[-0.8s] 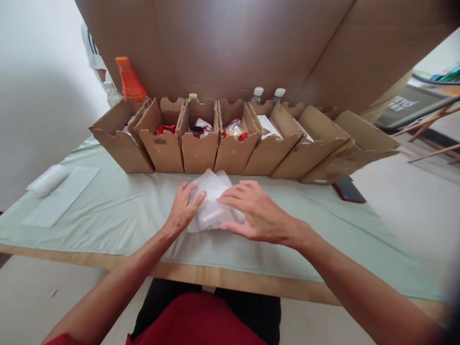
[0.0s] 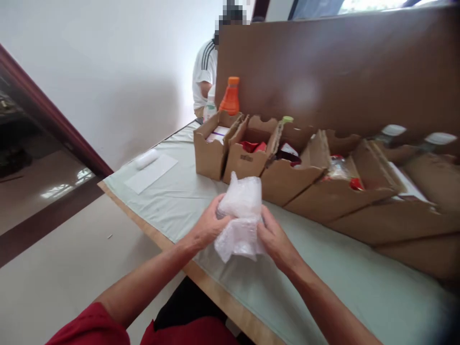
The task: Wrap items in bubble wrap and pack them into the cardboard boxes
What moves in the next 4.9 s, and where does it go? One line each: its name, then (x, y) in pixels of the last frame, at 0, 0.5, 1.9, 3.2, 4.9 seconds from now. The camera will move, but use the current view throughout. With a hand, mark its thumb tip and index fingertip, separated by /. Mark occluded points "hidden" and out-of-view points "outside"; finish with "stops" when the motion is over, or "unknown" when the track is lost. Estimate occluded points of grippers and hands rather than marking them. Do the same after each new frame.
stack of bubble wrap sheets: (239, 217) (174, 162) (175, 165) stops
left hand: (237, 216)/(231, 196) (165, 152)/(162, 140) (166, 147)/(174, 143) (186, 232)/(188, 220) unknown
right hand: (246, 217)/(243, 203) (180, 174)/(188, 164) (183, 185)/(178, 180) (305, 291)/(305, 272) outside

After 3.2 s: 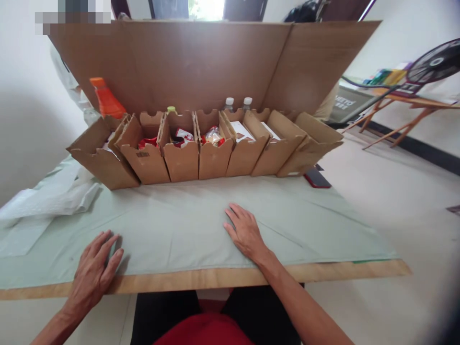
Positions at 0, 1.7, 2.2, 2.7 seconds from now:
cardboard box with red snack packets: (310, 146) (326, 146) (325, 171) (289, 196)
right hand: (227, 223)/(224, 212) (315, 172)/(313, 155) (325, 177)/(323, 182) (328, 155)/(313, 152)

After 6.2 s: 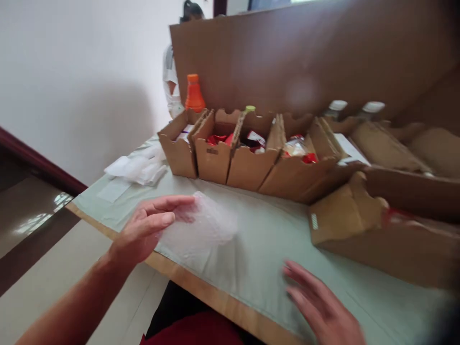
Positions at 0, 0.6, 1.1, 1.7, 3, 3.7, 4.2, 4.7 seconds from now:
small bubble wrap sheet: (198, 226) (264, 250) (261, 252) (255, 240) (254, 257) (253, 261) (302, 308) outside
cardboard box with red snack packets: (388, 228) (388, 228) (388, 228) (388, 228) (388, 228) (388, 228) (388, 228) outside
left hand: (176, 209)/(191, 199) (250, 270)/(250, 255) (248, 263)/(249, 261) (234, 253)/(238, 234) (241, 260)/(246, 250) (257, 272)/(259, 260) (288, 302)/(296, 278) (404, 248)/(434, 256)
right hand: (287, 283)/(276, 264) (282, 230)/(287, 213) (276, 299)/(265, 273) (277, 270)/(274, 252) (270, 273)/(262, 259) (264, 276)/(258, 267) (322, 311)/(317, 308) outside

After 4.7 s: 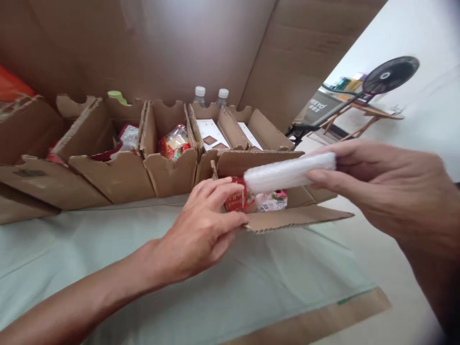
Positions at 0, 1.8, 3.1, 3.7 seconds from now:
small bubble wrap sheet: (290, 172) (134, 274) (325, 246) hidden
cardboard box with red snack packets: (272, 192) (161, 237) (324, 231) (303, 171)
left hand: (235, 219)/(250, 218) (124, 321)/(117, 282) outside/(298, 310) (232, 304)/(246, 274)
right hand: (313, 167)/(311, 160) (222, 266)/(224, 243) (371, 274)/(327, 245) (298, 201)/(301, 191)

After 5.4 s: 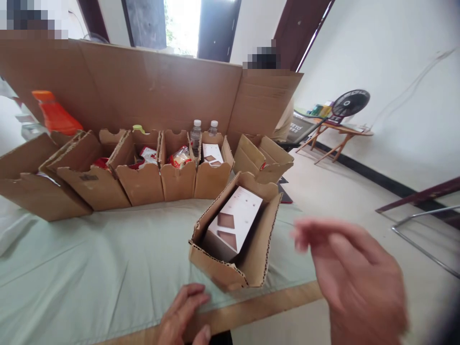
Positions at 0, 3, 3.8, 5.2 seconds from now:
smartphone in red case: (284, 195) (298, 223) (272, 272) (270, 270)
right hand: (307, 232)/(296, 226) (303, 231)/(303, 229) (290, 294)/(287, 269) (297, 314)/(282, 293)

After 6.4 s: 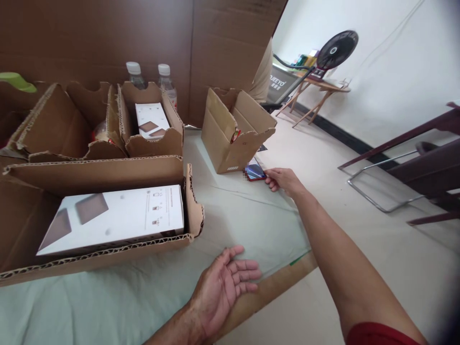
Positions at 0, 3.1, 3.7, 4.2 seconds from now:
cardboard box with white carton: (101, 218) (101, 218) (133, 190) (175, 170)
smartphone in red case: (254, 171) (235, 172) stops
left hand: (226, 246)/(242, 249) outside (27, 296)/(13, 247) (31, 292)/(37, 251)
right hand: (263, 167)/(262, 170) (181, 218)/(183, 213) (176, 214)/(181, 200) (194, 225)/(201, 208)

